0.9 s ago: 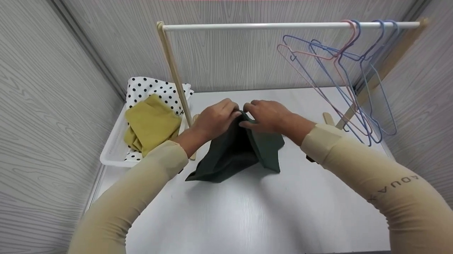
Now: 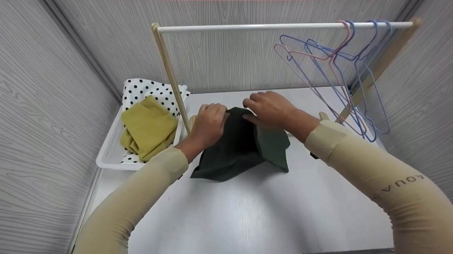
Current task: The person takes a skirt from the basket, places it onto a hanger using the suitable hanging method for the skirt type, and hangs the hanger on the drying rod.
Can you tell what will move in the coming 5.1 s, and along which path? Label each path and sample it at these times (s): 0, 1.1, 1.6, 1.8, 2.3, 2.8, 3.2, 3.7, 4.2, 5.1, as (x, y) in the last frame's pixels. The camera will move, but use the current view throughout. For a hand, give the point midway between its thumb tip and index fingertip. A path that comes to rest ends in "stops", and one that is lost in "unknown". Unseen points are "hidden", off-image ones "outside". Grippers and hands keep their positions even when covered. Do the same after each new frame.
dark green skirt: (241, 145) (246, 142) (248, 137) (249, 137) (249, 139) (251, 139) (257, 131) (253, 135) (249, 134) (248, 138)
left hand: (224, 111) (228, 106) (228, 109) (223, 113) (223, 110) (224, 117) (224, 104) (233, 100) (233, 98) (222, 114)
right hand: (244, 108) (245, 99) (252, 98) (257, 95) (252, 105) (255, 104) (262, 103) (255, 97) (247, 81) (257, 85)

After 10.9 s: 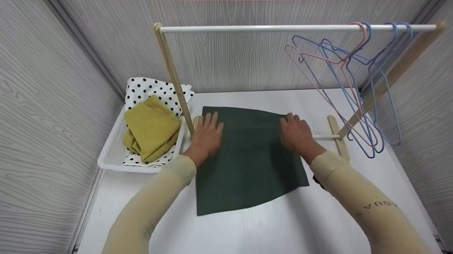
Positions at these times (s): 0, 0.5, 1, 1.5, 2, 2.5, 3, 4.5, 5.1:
pink wire hanger: (338, 83) (338, 83) (338, 83) (338, 83) (338, 83) (338, 83) (338, 83) (328, 83) (323, 83)

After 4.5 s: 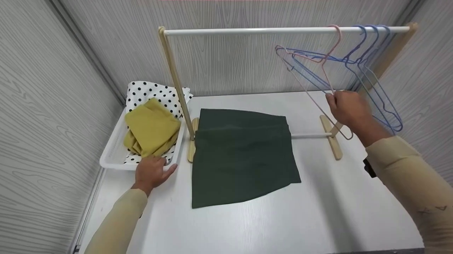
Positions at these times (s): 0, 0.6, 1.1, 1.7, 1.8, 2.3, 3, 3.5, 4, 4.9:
pink wire hanger: (319, 82) (314, 81) (308, 85) (305, 110) (305, 113) (305, 127) (301, 141) (301, 142) (295, 137) (297, 134)
left hand: (166, 163) (167, 163) (167, 163) (167, 163) (167, 163) (166, 163) (169, 163) (178, 151) (192, 145) (202, 149)
right hand: (329, 98) (325, 92) (322, 97) (314, 117) (313, 120) (312, 132) (306, 148) (304, 150) (298, 154) (301, 150)

